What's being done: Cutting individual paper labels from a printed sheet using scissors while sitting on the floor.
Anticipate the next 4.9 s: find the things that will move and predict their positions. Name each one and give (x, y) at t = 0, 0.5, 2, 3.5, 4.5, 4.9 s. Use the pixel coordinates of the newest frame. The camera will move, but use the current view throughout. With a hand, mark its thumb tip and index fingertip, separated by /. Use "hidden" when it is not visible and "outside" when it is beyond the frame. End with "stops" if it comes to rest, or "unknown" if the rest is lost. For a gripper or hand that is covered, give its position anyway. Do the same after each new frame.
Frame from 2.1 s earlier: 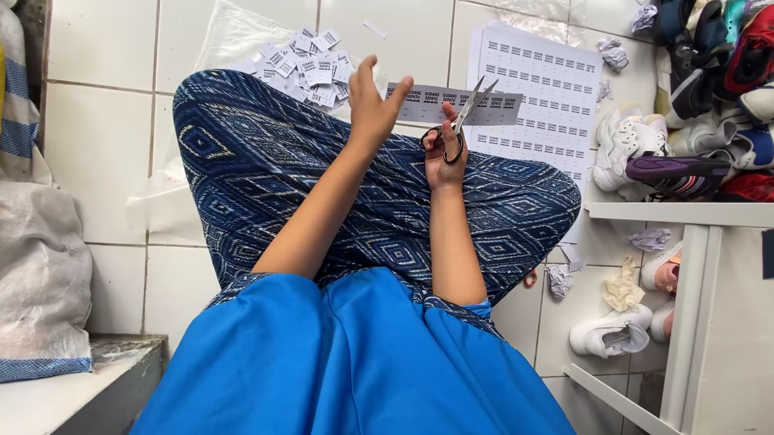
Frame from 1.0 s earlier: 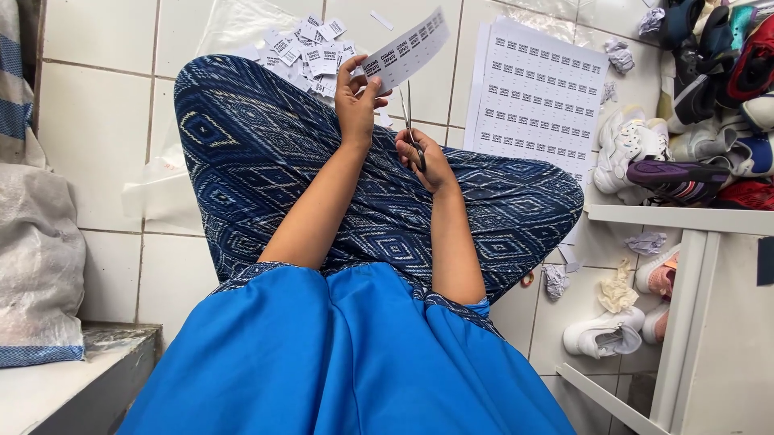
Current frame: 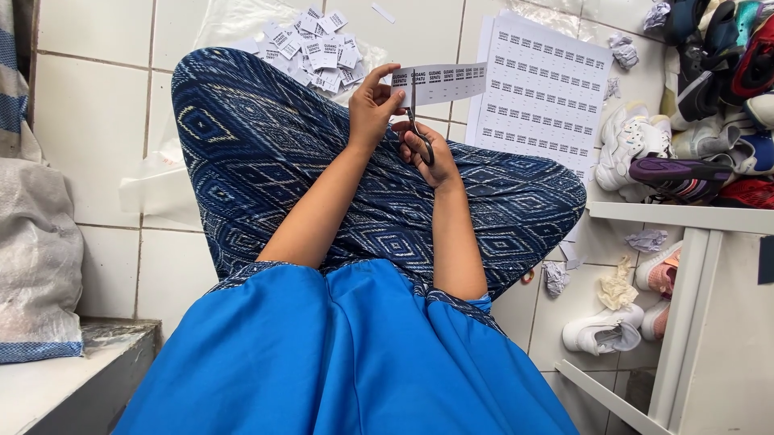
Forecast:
black-handled scissors: (414, 121) (414, 120) (415, 121) (418, 120) (430, 118) (451, 114)
printed paper label strip: (440, 83) (439, 84) (432, 89) (427, 98) (421, 102) (421, 102)
left hand: (404, 92)/(399, 67) (405, 93)/(398, 65) (408, 96)/(402, 72) (412, 106)/(407, 85) (359, 89)/(318, 63) (397, 140)/(399, 126)
right hand: (405, 133)/(393, 126) (408, 130)/(397, 123) (404, 128)/(397, 128) (407, 123)/(401, 131) (417, 115)/(413, 118) (445, 105)/(435, 111)

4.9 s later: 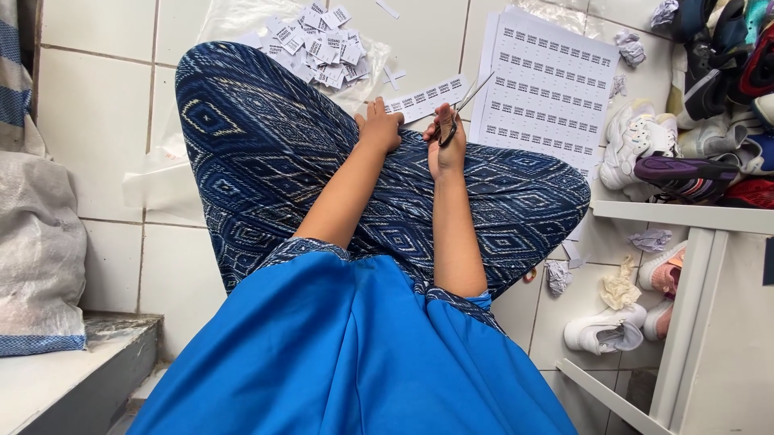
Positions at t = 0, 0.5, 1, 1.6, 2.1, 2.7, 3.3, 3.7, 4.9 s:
black-handled scissors: (453, 112) (452, 117) (447, 117) (443, 117) (443, 116) (441, 115) (439, 113) (436, 114) (413, 123)
printed paper label strip: (423, 99) (432, 90) (430, 94) (430, 88) (430, 81) (428, 77) (422, 90) (425, 84) (440, 72)
left hand: (399, 137)/(402, 123) (393, 124)/(396, 115) (400, 89)/(400, 86) (393, 90)/(393, 83) (388, 94)/(390, 83) (387, 94)/(387, 76) (396, 88)/(396, 71) (390, 91)/(386, 52) (398, 79)/(394, 64)
right hand: (447, 103)/(438, 109) (438, 105)/(436, 112) (426, 111)/(433, 105) (422, 114)/(431, 106) (425, 116)/(435, 103) (419, 118)/(429, 105) (416, 119)/(429, 103) (413, 120)/(426, 108) (400, 131)/(396, 129)

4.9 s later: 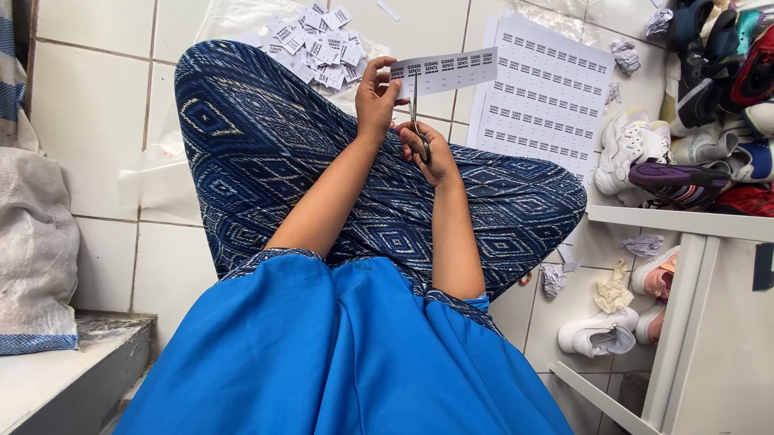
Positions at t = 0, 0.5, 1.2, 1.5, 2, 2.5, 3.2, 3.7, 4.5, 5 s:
printed paper label strip: (444, 73) (455, 82) (454, 88) (452, 88) (437, 89) (438, 88) (439, 88) (442, 87) (445, 83) (449, 82)

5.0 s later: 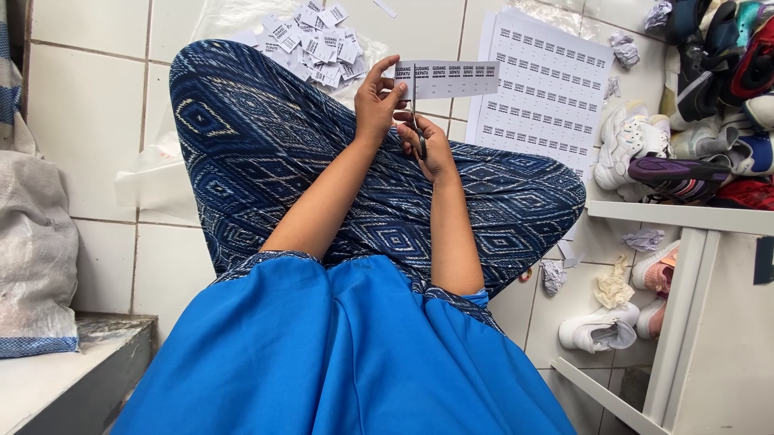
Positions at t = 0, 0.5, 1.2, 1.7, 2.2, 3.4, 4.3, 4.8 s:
printed paper label strip: (446, 79) (443, 79) (440, 81) (439, 80) (437, 80) (433, 84) (432, 94) (438, 99)
left hand: (405, 85)/(398, 57) (405, 85)/(399, 58) (404, 85)/(399, 58) (405, 85)/(399, 59) (405, 85)/(399, 58) (409, 88)/(400, 67) (415, 97)/(408, 76) (414, 99)/(407, 78)
right hand: (397, 126)/(395, 113) (400, 124)/(395, 114) (398, 124)/(395, 113) (401, 122)/(396, 113) (401, 122)/(396, 116) (401, 121)/(398, 121) (410, 114)/(401, 118) (408, 114)/(405, 125)

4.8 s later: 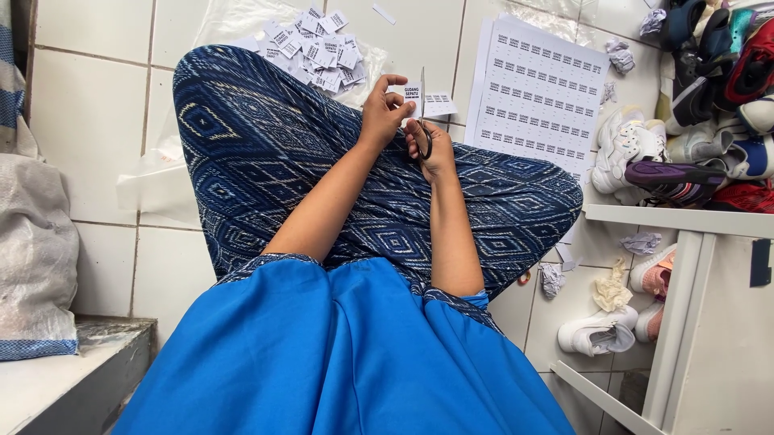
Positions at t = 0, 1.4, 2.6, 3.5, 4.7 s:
printed paper label strip: (438, 104) (420, 91) (420, 83) (432, 99) (444, 38)
left hand: (413, 104)/(407, 84) (399, 128)/(395, 111) (397, 125)/(395, 118) (394, 126)/(395, 123) (403, 59)/(403, 49)
right hand: (408, 118)/(405, 130) (412, 115)/(413, 118) (405, 117)/(409, 118) (401, 122)/(406, 122) (412, 120)/(416, 113)

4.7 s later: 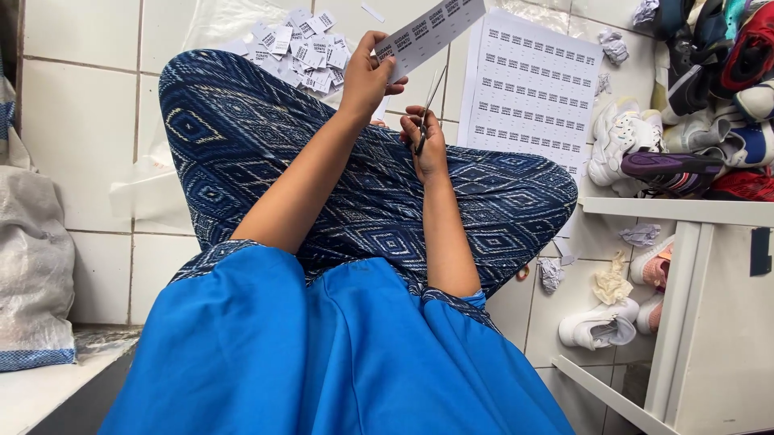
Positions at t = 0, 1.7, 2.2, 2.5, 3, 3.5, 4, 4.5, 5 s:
black-handled scissors: (424, 118) hidden hidden (424, 33) (424, 102) (401, 128) (401, 127) (404, 120) (406, 119)
printed paper label strip: (429, 33) (383, 48) (395, 56) (395, 57) (407, 58) (410, 54) (398, 49) (425, 82) (425, 82)
left hand: (391, 56)/(391, 46) (359, 58)/(357, 61) (359, 58)/(362, 59) (359, 58)/(362, 60) (368, 67)/(356, 31) (370, 64)/(366, 43) (371, 63)/(367, 41) (395, 82)/(395, 56) (397, 90)/(396, 60)

